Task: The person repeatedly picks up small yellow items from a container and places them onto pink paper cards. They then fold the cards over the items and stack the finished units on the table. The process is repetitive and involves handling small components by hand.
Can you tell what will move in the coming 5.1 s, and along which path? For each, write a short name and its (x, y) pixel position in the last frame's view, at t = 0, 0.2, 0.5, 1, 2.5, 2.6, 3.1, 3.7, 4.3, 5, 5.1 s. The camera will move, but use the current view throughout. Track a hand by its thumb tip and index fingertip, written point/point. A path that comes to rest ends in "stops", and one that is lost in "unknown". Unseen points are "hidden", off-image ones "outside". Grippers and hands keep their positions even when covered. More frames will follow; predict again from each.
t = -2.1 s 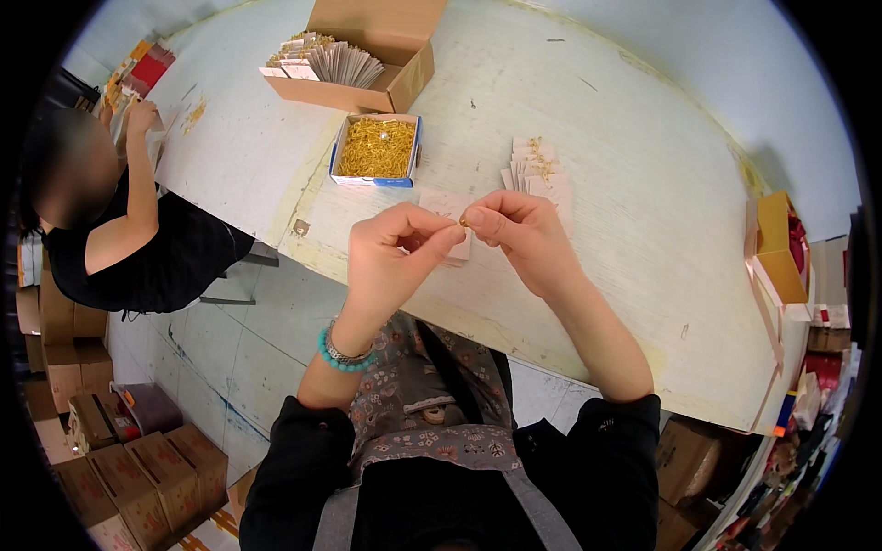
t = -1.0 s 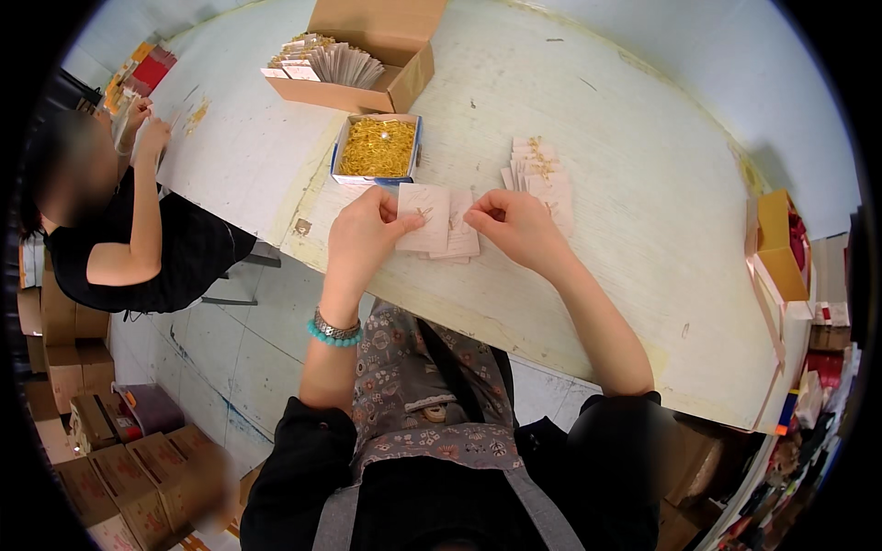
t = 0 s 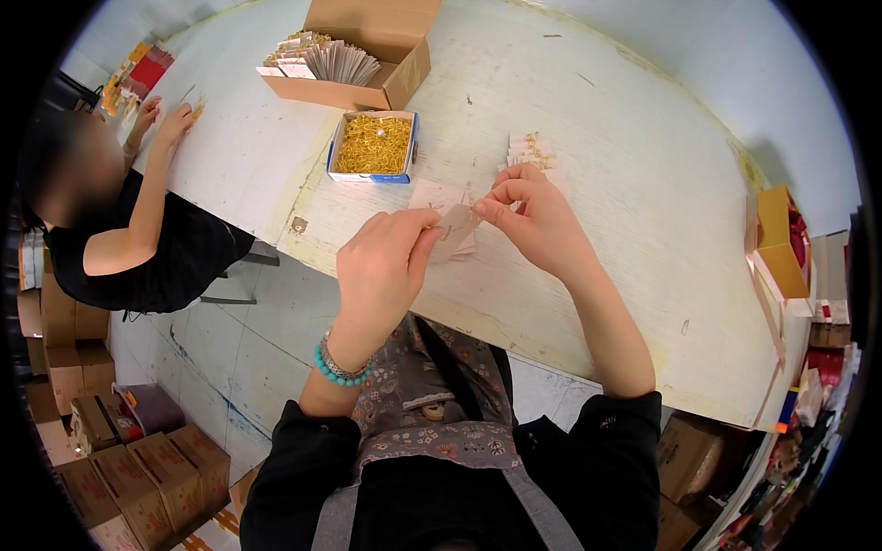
pink paper tag: (452, 230) (457, 227) (458, 227) (475, 235) hidden (546, 207) stops
small gold safety pin: (473, 208) (473, 207) (476, 203) (484, 194) hidden hidden hidden hidden hidden hidden hidden
small gold safety pin: hidden hidden hidden hidden (403, 151) (441, 183) (458, 216) (439, 223) (436, 243) (438, 256) (439, 256)
left hand: (434, 228)/(429, 218) (437, 235)/(430, 224) (443, 237)/(435, 227) (458, 250)/(450, 241) (397, 146)/(401, 144) (421, 178)/(427, 175) (450, 224)/(451, 214) (443, 233)/(447, 221) (441, 250)/(435, 241) (443, 262)/(426, 256) (445, 261)/(426, 256)
right hand: (476, 208)/(488, 213) (478, 207)/(489, 212) (481, 200)/(490, 209) (489, 189)/(492, 192) (506, 178)/(507, 173) (472, 202)/(470, 194) (464, 219)/(453, 223) (458, 230)/(445, 240) (453, 244)/(440, 259) (448, 255)/(441, 272) (448, 255)/(441, 270)

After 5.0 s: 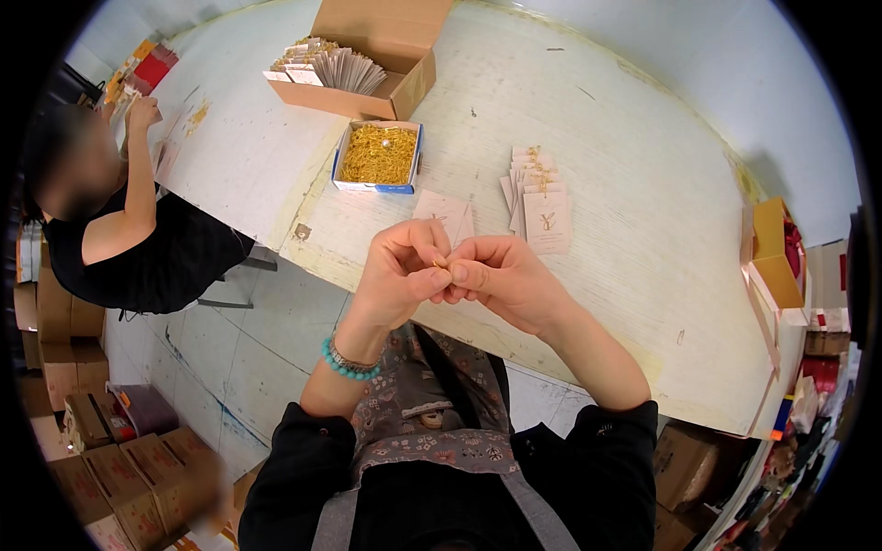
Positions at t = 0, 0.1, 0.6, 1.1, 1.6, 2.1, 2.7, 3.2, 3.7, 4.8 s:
pink paper tag: (441, 212) (441, 212) (441, 212) (437, 226) (464, 237) (470, 238) (524, 234) (533, 241) (533, 241) hidden
small gold safety pin: (442, 266) (443, 266) (467, 223) (474, 209) (478, 213) (483, 214) (526, 191) hidden hidden hidden
left hand: (447, 272)/(430, 266) (449, 271)/(430, 266) (446, 240)/(432, 233) (420, 221)/(409, 212) (444, 243)/(433, 231) (454, 244)/(443, 232) (477, 255)/(473, 239) (378, 170)/(372, 166) (374, 172)/(367, 168) (453, 230)/(454, 221)
right hand: (452, 266)/(444, 282) (452, 266)/(444, 280) (476, 230)/(476, 223) (483, 212)/(479, 213) (486, 210)/(496, 206) (491, 208)/(500, 207) (533, 185)/(538, 181) (535, 176)/(539, 174) (511, 190)/(517, 191) (474, 228)/(476, 231)

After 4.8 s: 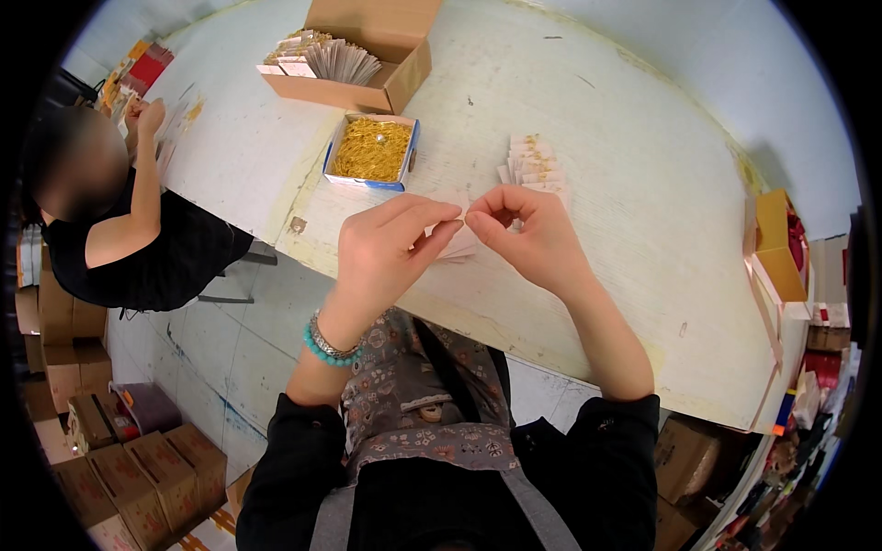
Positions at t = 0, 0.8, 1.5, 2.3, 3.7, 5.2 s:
pink paper tag: (449, 234) (438, 223) (448, 232) (541, 222) hidden hidden
small gold safety pin: (462, 218) (469, 214) (473, 214) (551, 187) hidden hidden
small gold safety pin: hidden hidden hidden hidden (461, 227) (463, 209)
left hand: (449, 221)/(449, 211) (429, 231)/(398, 219) (429, 242)/(421, 231) (429, 216)/(425, 203) (448, 236)/(452, 217) (413, 228)/(403, 228)
right hand: (470, 218)/(473, 221) (479, 220)/(486, 221) (477, 218)/(483, 224) (559, 186)/(563, 190) (468, 228)/(472, 230) (469, 211)/(475, 216)

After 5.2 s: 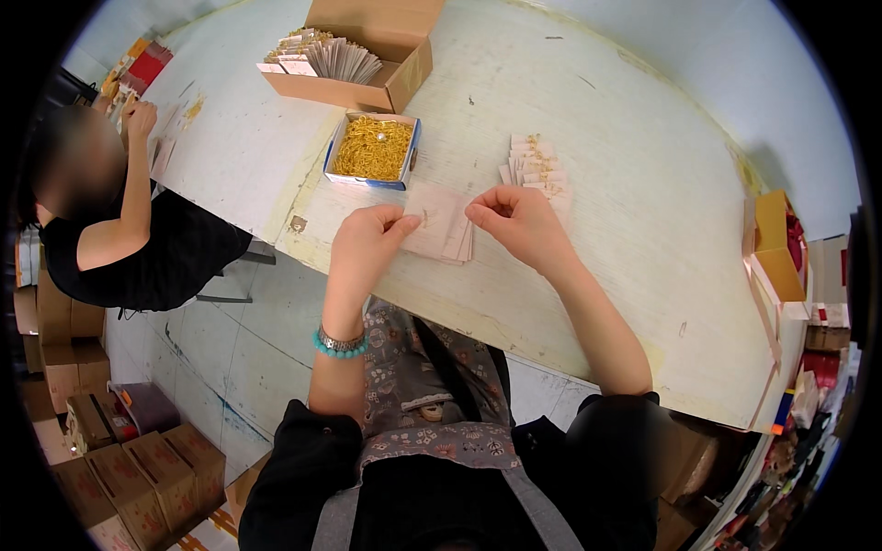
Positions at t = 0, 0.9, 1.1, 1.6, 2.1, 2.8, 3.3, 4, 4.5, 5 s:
pink paper tag: (431, 219) (444, 226) (446, 230) (543, 219) (529, 240) hidden hidden hidden hidden hidden
pink paper tag: hidden (450, 211) (450, 211) (450, 211) (450, 211) (450, 211) (450, 211) (450, 211) (443, 216) (429, 216)
small gold safety pin: (464, 208) (463, 206) (467, 205) (541, 184) hidden hidden hidden hidden hidden hidden
small gold safety pin: hidden hidden hidden hidden hidden (378, 143) (454, 215) (450, 231) (487, 197) (462, 216)
left hand: (415, 226)/(404, 227) (422, 230)/(415, 226) (427, 236)/(420, 232) (457, 225)/(437, 211) (424, 214)/(405, 209) (378, 152)/(371, 151) (447, 225)/(444, 212) (444, 242)/(438, 233) (432, 219)/(411, 205) (420, 229)/(405, 229)
right hand: (470, 210)/(477, 215) (469, 211)/(473, 216) (473, 206)/(477, 212) (544, 177)/(548, 180) (514, 182)/(518, 183) (499, 192)/(501, 194) (464, 216)/(466, 218) (457, 227)/(457, 233) (490, 202)/(493, 206) (472, 217)/(478, 222)

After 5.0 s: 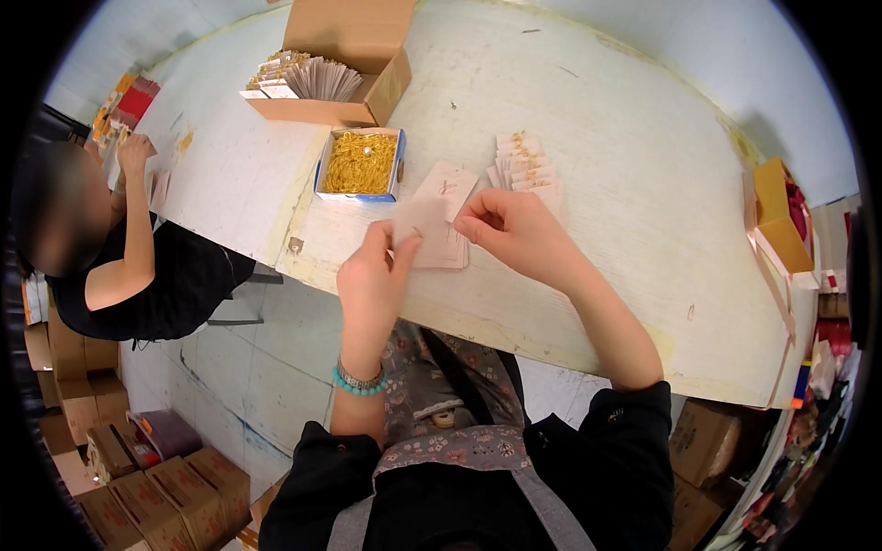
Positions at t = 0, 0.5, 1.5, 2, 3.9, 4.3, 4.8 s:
pink paper tag: (419, 227) (447, 248) (526, 245) (526, 245) (526, 245) (526, 245) hidden
pink paper tag: (448, 187) (448, 187) (448, 187) (448, 187) (454, 216) (458, 221) (533, 226)
small gold safety pin: hidden hidden hidden (450, 220) (476, 195) (479, 199) (531, 190)
left hand: (413, 240)/(399, 241) (435, 261)/(423, 254) (362, 168)/(356, 167) (439, 223)/(437, 218) (438, 221)/(426, 218) (442, 225)/(430, 222) (419, 209)/(414, 203)
right hand: (462, 224)/(469, 227) (473, 218)/(481, 225) (545, 154)/(546, 156) (457, 218)/(460, 219) (482, 194)/(488, 201) (486, 198)/(494, 208) (537, 184)/(538, 186)

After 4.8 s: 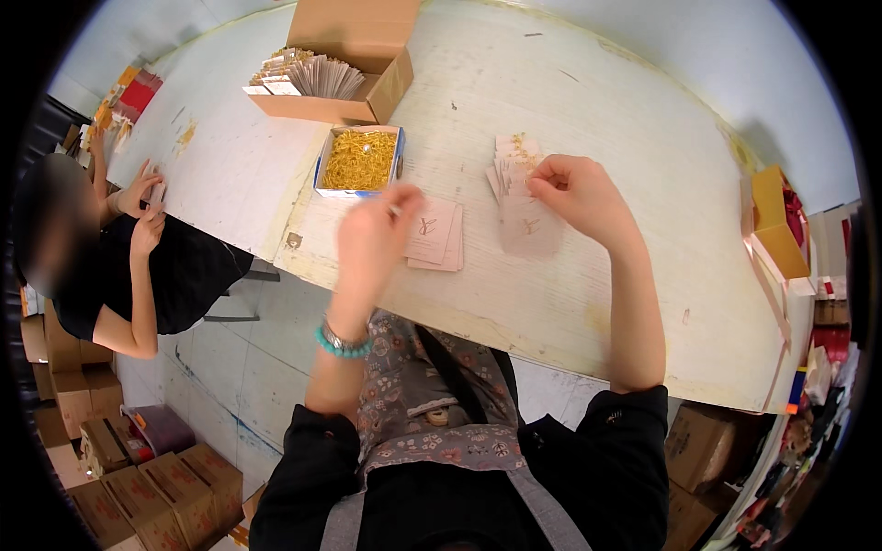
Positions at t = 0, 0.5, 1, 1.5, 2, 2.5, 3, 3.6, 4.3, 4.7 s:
pink paper tag: (429, 230) (429, 230) (429, 230) (429, 230) (429, 230) (429, 230) (429, 230) (409, 229) (443, 245) (487, 246)
small gold safety pin: hidden hidden hidden (348, 159) (445, 226) (447, 235) (459, 209) (454, 215) (461, 220) (490, 204)
left hand: (418, 207)/(413, 201) (348, 171)/(342, 170) (337, 161)/(335, 155) (345, 162)/(341, 156) (434, 230)/(428, 215) (435, 244)/(436, 232) (415, 228)/(389, 221) (386, 230)/(381, 225) (421, 252)/(413, 247) (453, 270)/(446, 255)
right hand: (535, 185)/(535, 187) (535, 171)/(538, 173) (530, 175)/(530, 178) (512, 187)/(515, 186) (455, 226)/(459, 226) (455, 232)/(459, 238) (465, 210)/(469, 213) (460, 214)/(467, 219) (465, 217)/(472, 222) (495, 195)/(499, 198)

